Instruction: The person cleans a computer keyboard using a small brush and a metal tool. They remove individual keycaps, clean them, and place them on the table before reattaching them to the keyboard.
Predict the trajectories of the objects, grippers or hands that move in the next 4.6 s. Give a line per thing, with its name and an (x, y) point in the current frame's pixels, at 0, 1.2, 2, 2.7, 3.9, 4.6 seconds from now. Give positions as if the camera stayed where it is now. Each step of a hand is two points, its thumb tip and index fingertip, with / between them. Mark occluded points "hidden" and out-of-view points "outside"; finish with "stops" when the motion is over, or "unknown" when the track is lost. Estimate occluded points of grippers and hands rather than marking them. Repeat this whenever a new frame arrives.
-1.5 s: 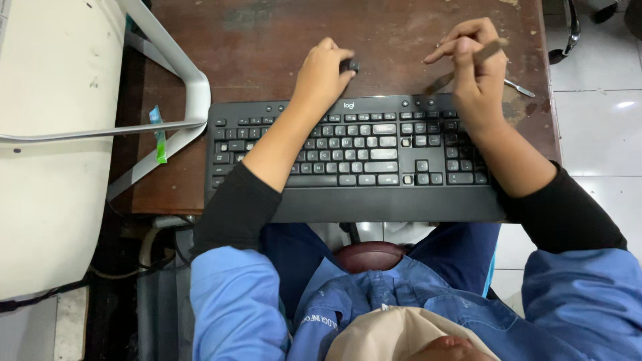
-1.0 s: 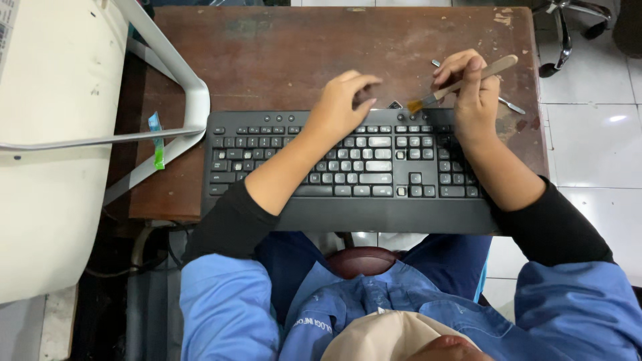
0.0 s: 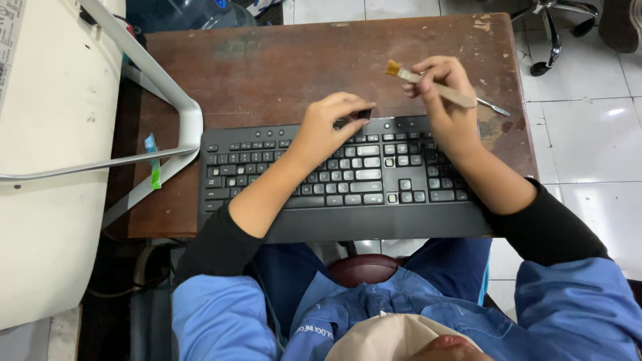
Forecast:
small wooden-handled brush: (431, 85) (418, 119) (411, 123) (413, 117) (412, 124) (419, 118)
left hand: (366, 121)/(375, 107) (371, 121)/(372, 99) (368, 122)/(374, 93) (366, 119)/(367, 91) (367, 109)/(363, 84) (368, 114)/(364, 71)
right hand: (424, 80)/(423, 84) (411, 110)/(411, 112) (402, 117)/(402, 117) (404, 111)/(405, 111) (396, 120)/(395, 121) (405, 116)/(407, 117)

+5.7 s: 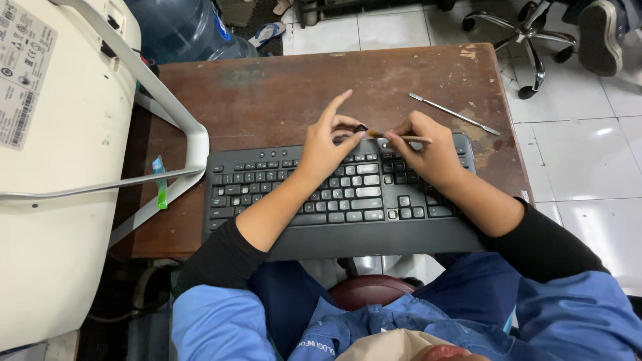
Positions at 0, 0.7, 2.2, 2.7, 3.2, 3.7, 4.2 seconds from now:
small wooden-handled brush: (400, 137) (397, 143) (394, 151) (402, 145) (398, 150) stops
left hand: (362, 135)/(349, 92) (361, 131)/(355, 96) (362, 135)/(363, 111) (362, 133)/(364, 108) (360, 135)/(364, 122) (360, 137)/(360, 124) (359, 132)/(357, 121)
right hand: (387, 134)/(397, 134) (383, 141)/(393, 141) (384, 146)/(384, 145) (393, 138)/(393, 137) (387, 145)/(388, 142) (384, 149)/(384, 153) (384, 147)/(385, 150)

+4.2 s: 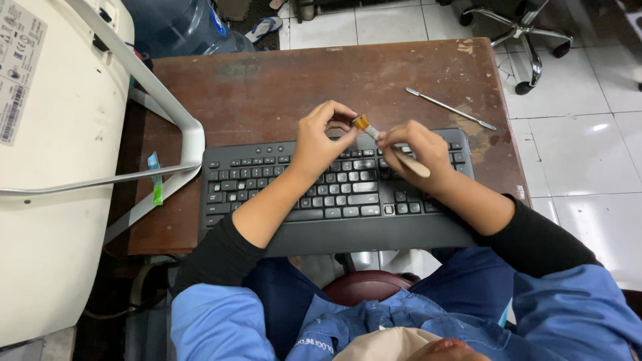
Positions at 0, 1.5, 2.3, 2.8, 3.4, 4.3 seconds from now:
small wooden-handled brush: (391, 147) (405, 137) (395, 137) (383, 141) stops
left hand: (356, 127)/(354, 116) (361, 125)/(358, 109) (359, 121)/(361, 101) (359, 122)/(355, 89) (354, 122)/(353, 88) (349, 126)/(360, 89)
right hand: (381, 143)/(381, 145) (396, 130)/(397, 126) (383, 135)/(386, 127) (375, 142)/(377, 143) (378, 139)/(383, 147) (376, 143)/(383, 149)

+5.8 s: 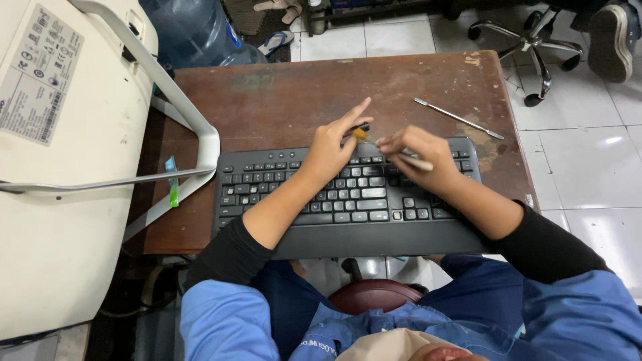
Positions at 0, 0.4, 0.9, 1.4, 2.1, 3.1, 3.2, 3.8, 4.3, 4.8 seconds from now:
small wooden-handled brush: (393, 150) (404, 137) (410, 136) (410, 139) (409, 138) (406, 147) (405, 145) (402, 143) (424, 113) (405, 137)
black keycap: (363, 127) (362, 124) (364, 129) (363, 133) (358, 126) hidden hidden hidden (352, 114) (359, 117)
left hand: (357, 135)/(370, 101) (362, 130)/(364, 98) (367, 137)/(369, 109) (373, 141)/(369, 122) (366, 132)/(362, 116) (369, 137)/(372, 109) (369, 137)/(372, 109) (367, 134)/(369, 104) (354, 118)/(349, 103) (368, 129)/(364, 103)
right hand: (382, 153)/(385, 154) (391, 137)/(396, 134) (398, 132)/(405, 131) (397, 137)/(405, 135) (394, 138)/(404, 127) (395, 144)/(393, 142) (395, 142)/(394, 141) (391, 143)/(390, 140) (420, 117)/(417, 107) (396, 140)/(395, 131)

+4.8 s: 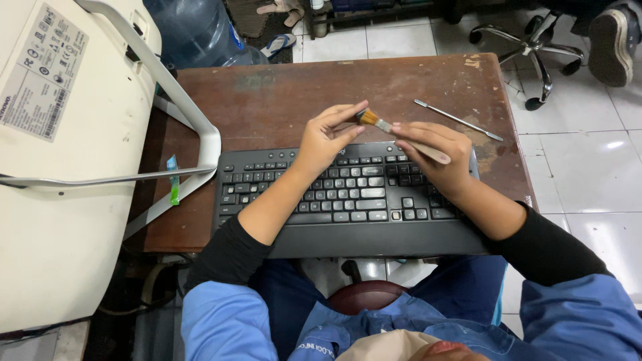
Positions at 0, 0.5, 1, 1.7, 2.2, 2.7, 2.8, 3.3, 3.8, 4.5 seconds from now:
small wooden-handled brush: (404, 137) (404, 138) (397, 146) (400, 142) (401, 143) (394, 155) (400, 148) (397, 158) (412, 140) (403, 149)
left hand: (367, 129)/(364, 103) (365, 130)/(364, 107) (360, 129)/(360, 108) (360, 130)/(363, 107) (361, 127)/(366, 107) (361, 129)/(365, 112) (361, 131)/(368, 114) (360, 132)/(368, 116) (365, 130)/(369, 113) (364, 133)/(358, 121)
right hand: (395, 140)/(394, 131) (394, 139)/(392, 133) (388, 148)/(384, 143) (391, 141)/(388, 138) (393, 145)/(391, 139) (384, 156)/(381, 151) (393, 148)/(389, 143) (388, 159)/(384, 155) (403, 139)/(399, 135) (393, 152)/(393, 147)

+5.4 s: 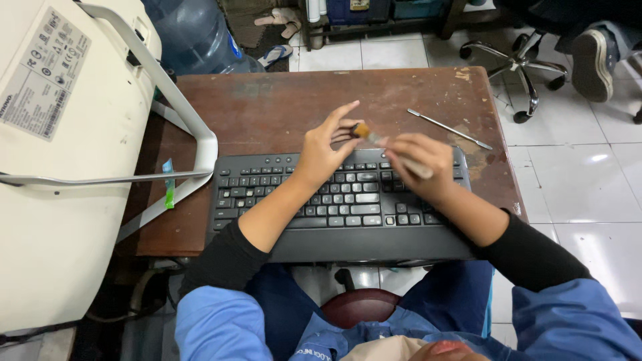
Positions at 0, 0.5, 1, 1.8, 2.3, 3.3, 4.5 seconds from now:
left hand: (359, 140)/(355, 102) (360, 141)/(361, 107) (364, 145)/(366, 114) (364, 141)/(365, 114) (361, 141)/(364, 114) (357, 128)/(357, 119) (360, 130)/(361, 123)
right hand: (384, 152)/(385, 149) (375, 159)/(372, 155) (384, 153)/(385, 150) (389, 149)/(387, 147) (383, 157)/(383, 156) stops

